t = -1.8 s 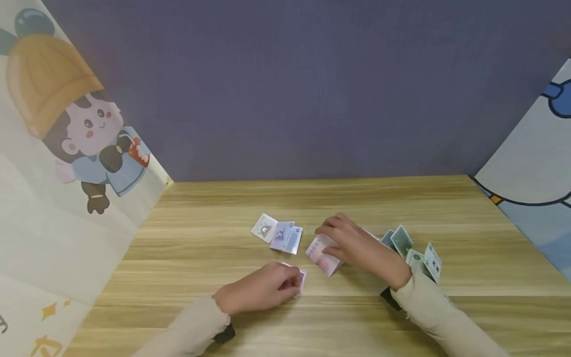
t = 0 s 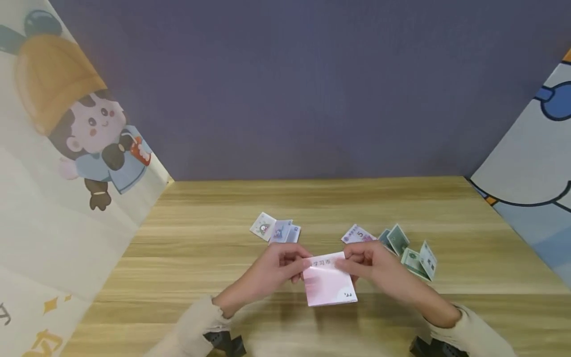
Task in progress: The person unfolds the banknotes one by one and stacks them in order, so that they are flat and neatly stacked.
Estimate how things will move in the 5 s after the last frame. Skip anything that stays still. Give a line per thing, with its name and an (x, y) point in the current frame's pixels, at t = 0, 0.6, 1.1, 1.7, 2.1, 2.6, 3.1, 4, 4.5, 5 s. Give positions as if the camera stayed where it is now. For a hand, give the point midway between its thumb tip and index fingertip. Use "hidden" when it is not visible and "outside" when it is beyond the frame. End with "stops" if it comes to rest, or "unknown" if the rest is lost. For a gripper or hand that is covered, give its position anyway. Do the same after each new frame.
pink 100 banknote: (329, 280) (334, 276) (344, 276) (344, 279) (342, 281) (343, 287) (337, 298) (338, 317) stops
left hand: (315, 267) (322, 259) (322, 266) (318, 271) (322, 277) (324, 280) (312, 289) (311, 307) (314, 308) (315, 304)
right hand: (343, 271) (347, 268) (355, 261) (349, 258) (346, 254) (350, 279) (368, 284) (373, 313) (377, 311) (378, 311)

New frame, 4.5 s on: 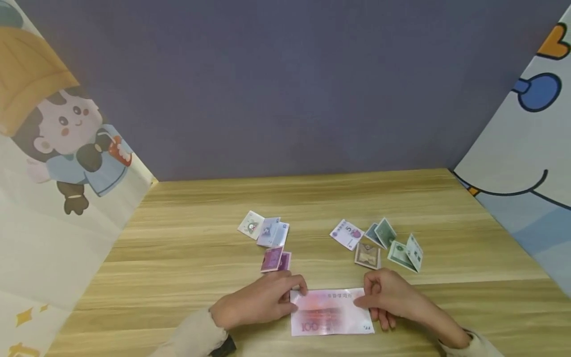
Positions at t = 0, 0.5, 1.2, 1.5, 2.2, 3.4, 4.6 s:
light blue 10 banknote: (273, 233) (273, 233) (273, 233) (273, 233) (273, 233) (271, 241) (278, 221)
left hand: (304, 305) (305, 302) (292, 275) (276, 257) (262, 227) (265, 237) (273, 228)
right hand: (366, 306) (367, 305) (361, 283) (348, 263) (299, 222) (285, 235) (288, 213)

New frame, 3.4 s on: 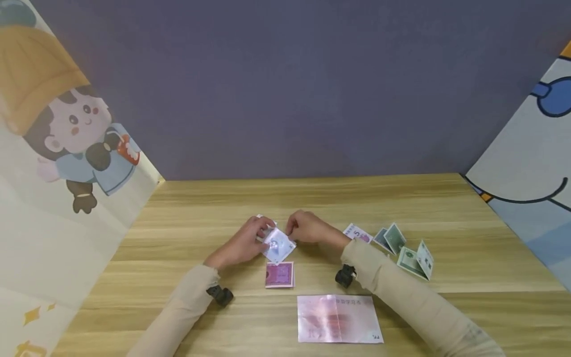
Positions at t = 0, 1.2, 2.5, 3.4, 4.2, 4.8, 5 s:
light blue 10 banknote: (278, 245) (287, 225) (314, 254) (328, 286) (341, 315) stops
left hand: (272, 239) (280, 231) (306, 251) (304, 276) (314, 314) stops
right hand: (292, 238) (296, 216) (334, 263) (366, 288) (379, 318) (379, 324) (379, 324)

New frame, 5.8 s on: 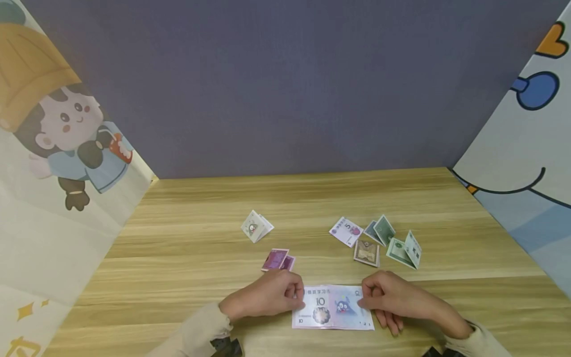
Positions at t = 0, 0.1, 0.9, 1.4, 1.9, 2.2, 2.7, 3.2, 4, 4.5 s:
light purple 5 banknote: (345, 231) (345, 231) (345, 231) (345, 231) (345, 231) (341, 232) (332, 242) (323, 228) stops
left hand: (304, 308) (304, 309) (306, 310) (312, 309) (308, 244) (320, 238) (321, 241) (317, 225) (317, 214) (321, 211)
right hand: (368, 310) (368, 311) (365, 312) (358, 284) (348, 229) (345, 225) (335, 237) (328, 227) (325, 207) (328, 209)

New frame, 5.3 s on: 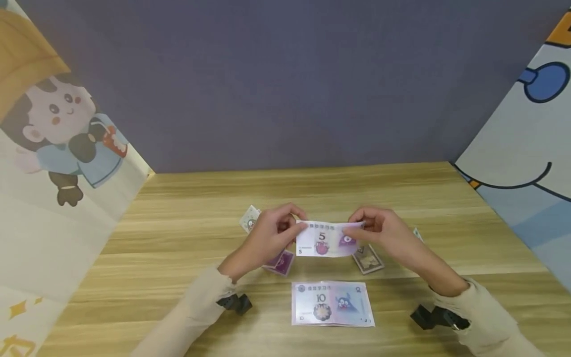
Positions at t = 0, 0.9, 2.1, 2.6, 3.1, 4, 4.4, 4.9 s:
light blue 10 banknote: (332, 303) (332, 303) (330, 272) stops
light purple 5 banknote: (328, 239) (333, 303) (332, 286) stops
left hand: (309, 226) (309, 292) (316, 298) (327, 313) (326, 306) (321, 307) (322, 306) (312, 286)
right hand: (350, 232) (352, 289) (353, 276) (362, 276) (348, 285) (346, 283) (349, 276) (345, 273)

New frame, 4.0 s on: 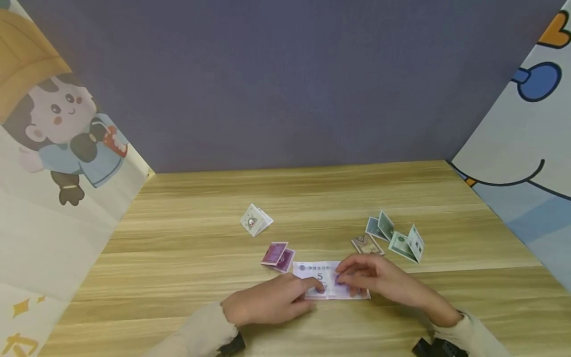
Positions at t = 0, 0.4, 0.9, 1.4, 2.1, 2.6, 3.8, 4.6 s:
light green 2 banknote: (408, 243) (408, 243) (408, 243) (408, 243) (408, 243) (411, 252) (419, 241) (337, 247)
left hand: (322, 302) (323, 301) (313, 282) (291, 252) (321, 221) (381, 239) (401, 234) (326, 244)
right hand: (346, 278) (349, 272) (345, 269) (342, 259) (429, 221) (416, 247) (417, 240) (346, 228)

